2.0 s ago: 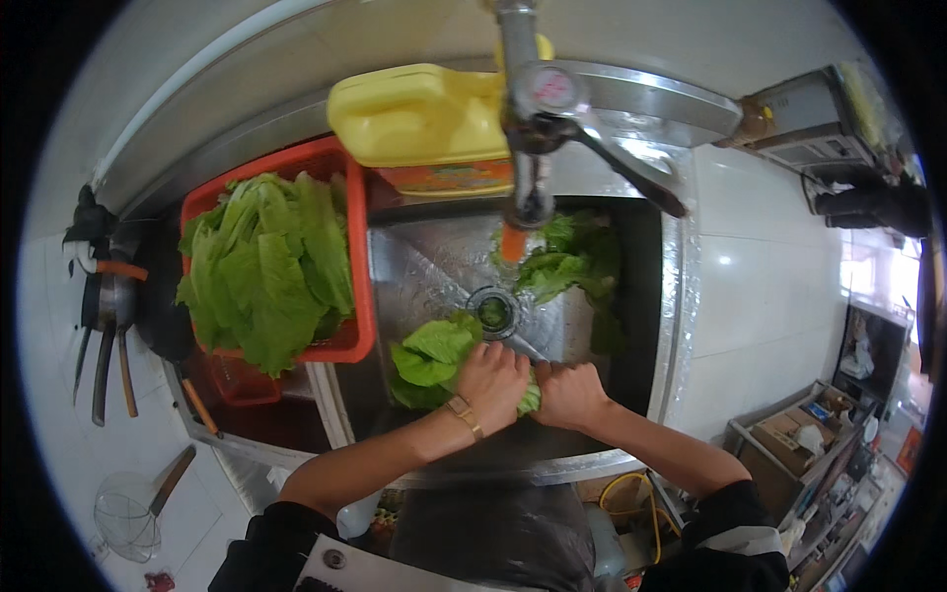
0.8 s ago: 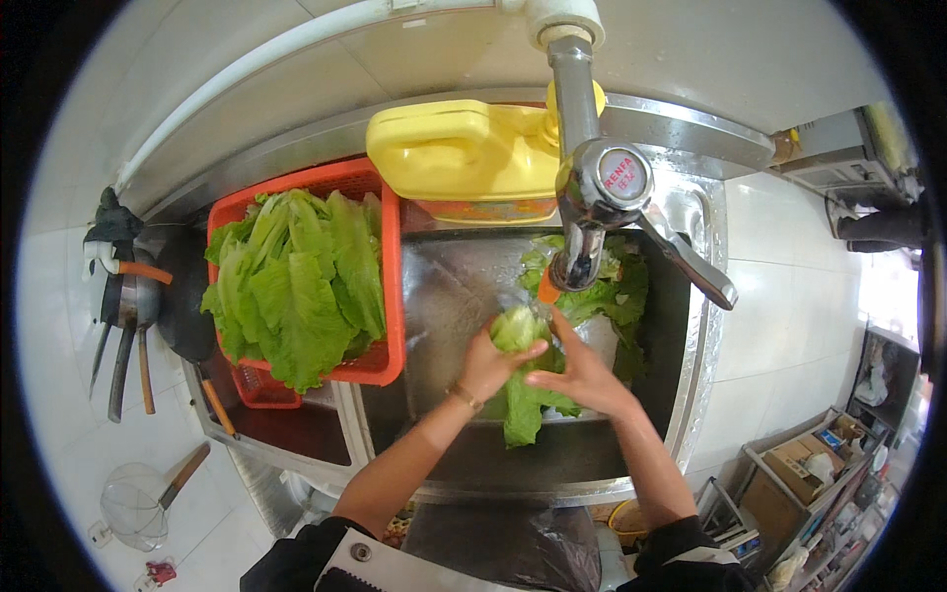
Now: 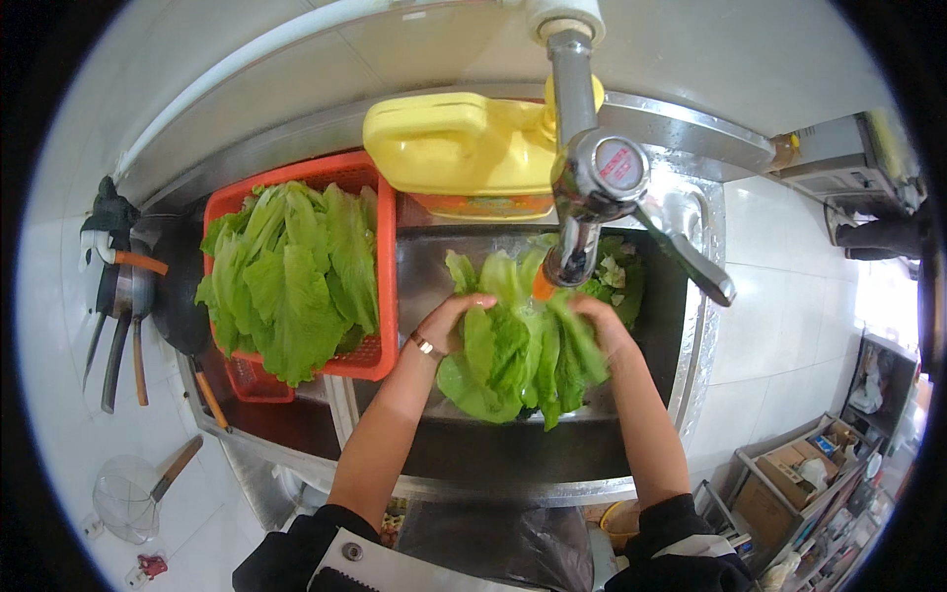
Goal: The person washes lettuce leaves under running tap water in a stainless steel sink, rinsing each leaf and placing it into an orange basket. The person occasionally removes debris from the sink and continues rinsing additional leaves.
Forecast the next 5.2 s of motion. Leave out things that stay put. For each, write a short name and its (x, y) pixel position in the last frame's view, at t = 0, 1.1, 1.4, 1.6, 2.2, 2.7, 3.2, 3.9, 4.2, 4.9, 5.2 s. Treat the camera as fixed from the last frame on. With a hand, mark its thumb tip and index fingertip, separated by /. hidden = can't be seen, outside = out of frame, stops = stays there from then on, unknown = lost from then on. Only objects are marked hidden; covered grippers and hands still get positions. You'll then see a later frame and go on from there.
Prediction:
head of green lettuce: (521, 343) (548, 343) (560, 372) (586, 393) (547, 334) (522, 333) (487, 340) (493, 352) (487, 351) (480, 348) (490, 334)
left hand: (492, 296)/(506, 293) (529, 333)/(529, 326) (511, 348)/(530, 328) (547, 324)/(541, 303) (518, 300)/(527, 284) (501, 310)/(511, 284) (440, 311)/(488, 296) (463, 325)/(492, 311) (461, 311)/(496, 304) (451, 309)/(494, 299) (466, 306)/(474, 292)
right hand: (562, 299)/(548, 294) (587, 315)/(566, 304) (616, 342)/(574, 312) (641, 372)/(597, 327) (580, 314)/(568, 294) (553, 303)/(556, 296) (558, 304)/(530, 287) (548, 311)/(535, 297) (520, 337)/(530, 294) (565, 314)/(559, 284) (515, 316)/(531, 278)

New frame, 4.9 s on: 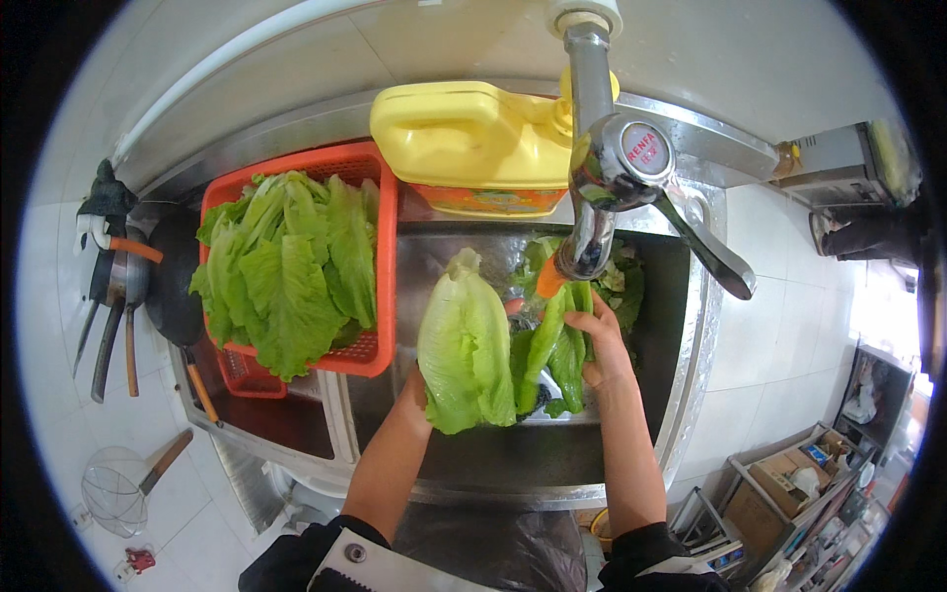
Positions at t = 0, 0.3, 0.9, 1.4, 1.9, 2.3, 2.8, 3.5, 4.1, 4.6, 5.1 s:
head of green lettuce: (481, 348) (491, 334) (511, 342) (482, 348) (468, 381) (476, 398) (509, 333) (517, 331) (530, 334) (517, 335) (550, 345)
bunch of large lettuce leaves: hidden hidden hidden (585, 354) (590, 386) (316, 299) (319, 277) stops
left hand: (453, 306)/(497, 298) (468, 304)/(476, 291) (495, 317)/(493, 292) (493, 337)/(500, 312) (475, 354)/(473, 343) (474, 355)/(470, 327) (513, 305)/(514, 292) (523, 309)/(528, 282) (511, 325)/(522, 316) (493, 302)/(535, 298) (558, 310)/(562, 278)
right hand: (568, 315)/(563, 285) (518, 315)/(534, 278) (554, 329)/(554, 301) (560, 345)/(553, 291) (576, 387)/(579, 326) (317, 289)/(362, 210) (513, 330)/(526, 303) (560, 310)/(557, 294) (610, 315)/(590, 310) (616, 296)/(588, 282) (586, 305)/(578, 294)

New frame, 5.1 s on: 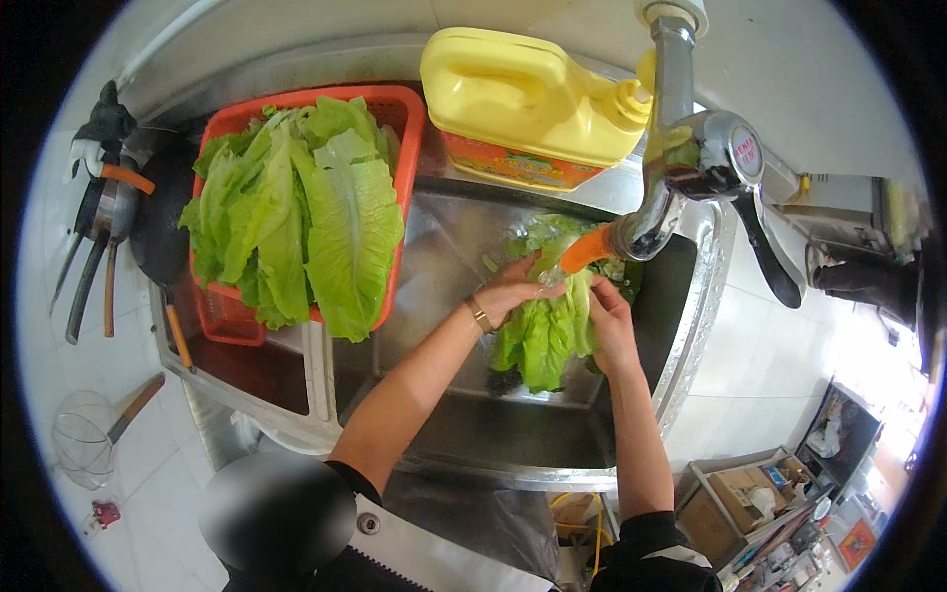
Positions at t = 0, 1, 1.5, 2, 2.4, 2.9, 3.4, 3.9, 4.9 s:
head of green lettuce: (545, 323) (495, 352) (526, 338) (484, 314) (469, 330) (494, 326) (482, 343) (477, 335) (487, 355)
left hand: (559, 289)/(565, 258) (520, 335)/(531, 306) (524, 288)/(538, 279) (492, 317)/(500, 281) (487, 302)/(494, 277) (495, 302)/(507, 292) (496, 324)/(513, 301) (497, 323)/(509, 304) (501, 345)/(507, 319)
right hand: (587, 288)/(579, 277) (573, 326)/(559, 325) (588, 314)/(562, 306) (572, 312)/(568, 286) (539, 300)/(537, 264) (519, 317)/(519, 283) (527, 330)/(528, 287) (532, 318)/(531, 300) (596, 300)/(618, 280)

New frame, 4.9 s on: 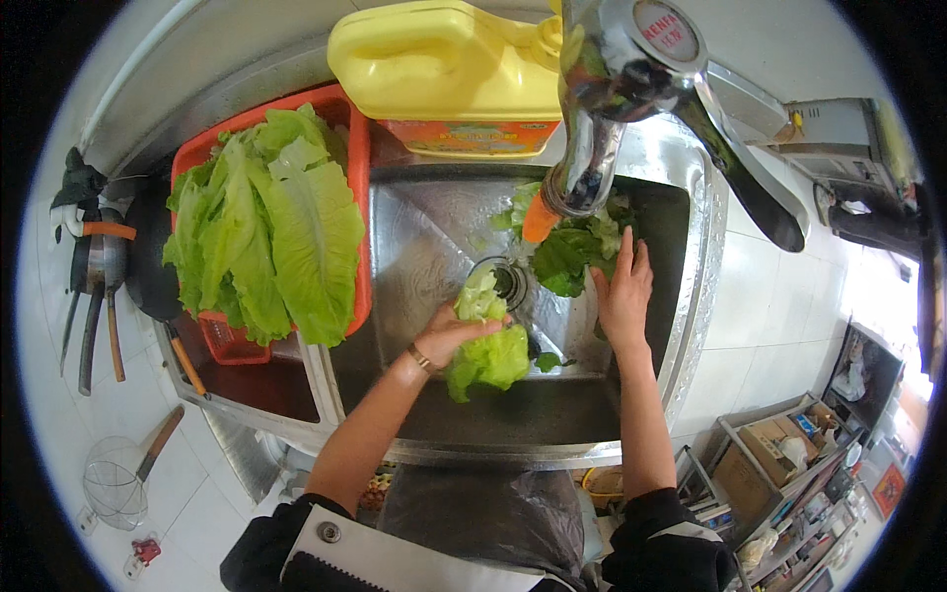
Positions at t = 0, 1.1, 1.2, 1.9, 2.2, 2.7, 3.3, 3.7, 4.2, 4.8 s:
head of green lettuce: (485, 337) (498, 281) (497, 282) (490, 254) (501, 257) (525, 264) (529, 362) (529, 374) (511, 260) (513, 261)
left hand: (498, 326)/(501, 298) (487, 257)/(506, 233) (486, 254)/(508, 229) (443, 211)/(476, 207) (470, 218)/(483, 206) (502, 207)/(526, 186) (506, 397)/(491, 330) (519, 386)/(519, 325) (474, 259)/(465, 224) (512, 291)/(508, 229)
right hand: (591, 265)/(611, 242) (520, 254)/(528, 229) (517, 255)/(530, 228) (535, 230)/(522, 220) (514, 265)/(523, 223) (526, 236)/(537, 208) (501, 383)/(535, 344) (504, 374)/(517, 338) (525, 265)/(523, 235) (543, 280)/(543, 256)

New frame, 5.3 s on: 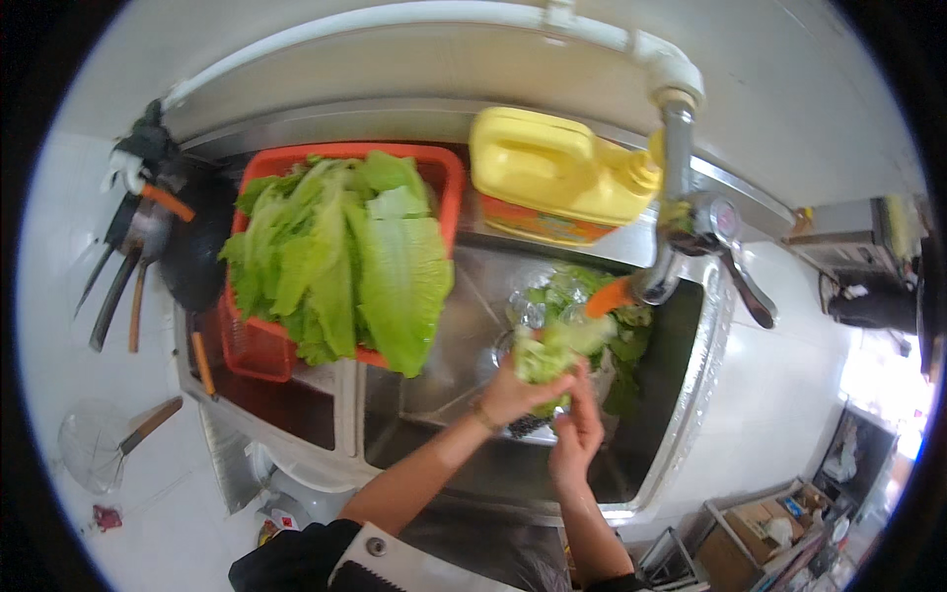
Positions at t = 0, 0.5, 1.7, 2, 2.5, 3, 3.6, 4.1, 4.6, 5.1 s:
head of green lettuce: (550, 355) (578, 325) (294, 169) (324, 173) stops
pile of dark green lettuce scraps: (604, 318) (604, 318) (604, 318) (604, 318) (604, 318) (604, 318) (611, 311) (608, 314) (590, 325) (584, 324)
left hand: (568, 380)/(561, 340) (593, 354)/(567, 299) (326, 174)/(286, 122) (331, 236)/(282, 183) (500, 323)/(497, 304) (510, 356)/(513, 350) (559, 339)/(568, 306) (546, 321)/(567, 329) (536, 309)/(551, 310) (530, 317)/(506, 299)
right hand: (558, 417)/(572, 373) (608, 412)/(624, 385) (621, 436)/(633, 418) (593, 408)/(604, 400) (587, 404)/(589, 404) (555, 438)/(566, 435) (602, 367)/(618, 349) (599, 362)/(603, 347) (587, 356)/(578, 332) (623, 402)/(622, 403)

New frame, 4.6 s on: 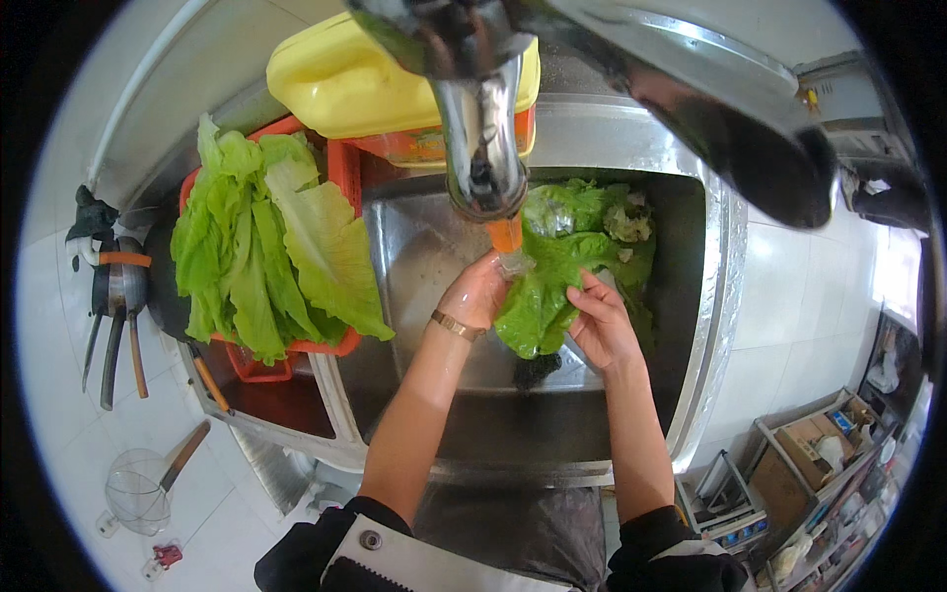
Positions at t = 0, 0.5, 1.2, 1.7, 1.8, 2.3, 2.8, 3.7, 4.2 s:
pile of dark green lettuce scraps: (570, 252) (579, 249) (577, 234) (602, 229) (610, 234) (647, 353) (336, 502) (321, 418) hidden
left hand: (502, 247)/(524, 243) (513, 254)/(487, 239) (538, 211)/(501, 203) (619, 219)/(588, 203) (614, 245)/(588, 222) (640, 415)/(615, 357) (356, 549)/(315, 520) (331, 462)/(333, 461) (359, 473)/(361, 465)
right hand: (573, 290)/(560, 263) (638, 333)/(640, 332) (638, 248)/(640, 252) (635, 216)/(610, 218) (632, 244)/(614, 235) (671, 398)/(675, 353) (385, 525)/(366, 479) (373, 455)/(365, 452) (622, 250)/(639, 235)

